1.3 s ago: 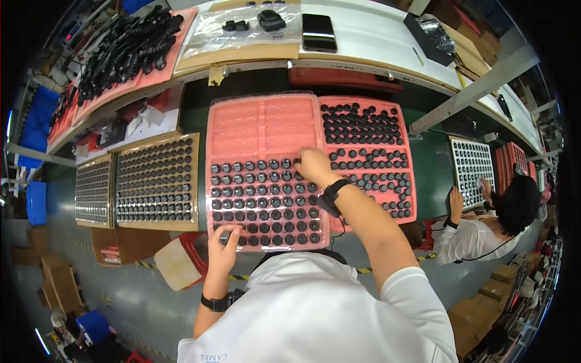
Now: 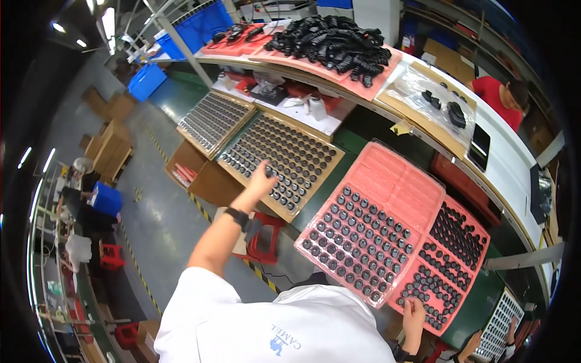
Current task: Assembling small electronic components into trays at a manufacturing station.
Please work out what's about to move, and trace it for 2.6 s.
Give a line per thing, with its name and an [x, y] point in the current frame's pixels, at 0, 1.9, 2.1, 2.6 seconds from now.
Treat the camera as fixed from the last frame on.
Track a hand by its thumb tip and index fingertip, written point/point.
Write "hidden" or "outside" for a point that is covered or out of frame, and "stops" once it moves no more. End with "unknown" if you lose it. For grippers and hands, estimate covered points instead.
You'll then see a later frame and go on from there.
round black and silver component: [270, 172] [374, 288] [374, 288] [380, 277]
small black round cap: [411, 300] [381, 288] [380, 288] [383, 280]
left hand: [278, 179]/[267, 164] [373, 297]/[377, 283] [374, 300]/[378, 285] [379, 279]/[379, 280]
right hand: [406, 302]/[407, 301] [378, 294]/[383, 284] [380, 295]/[385, 285] [385, 285]/[386, 276]

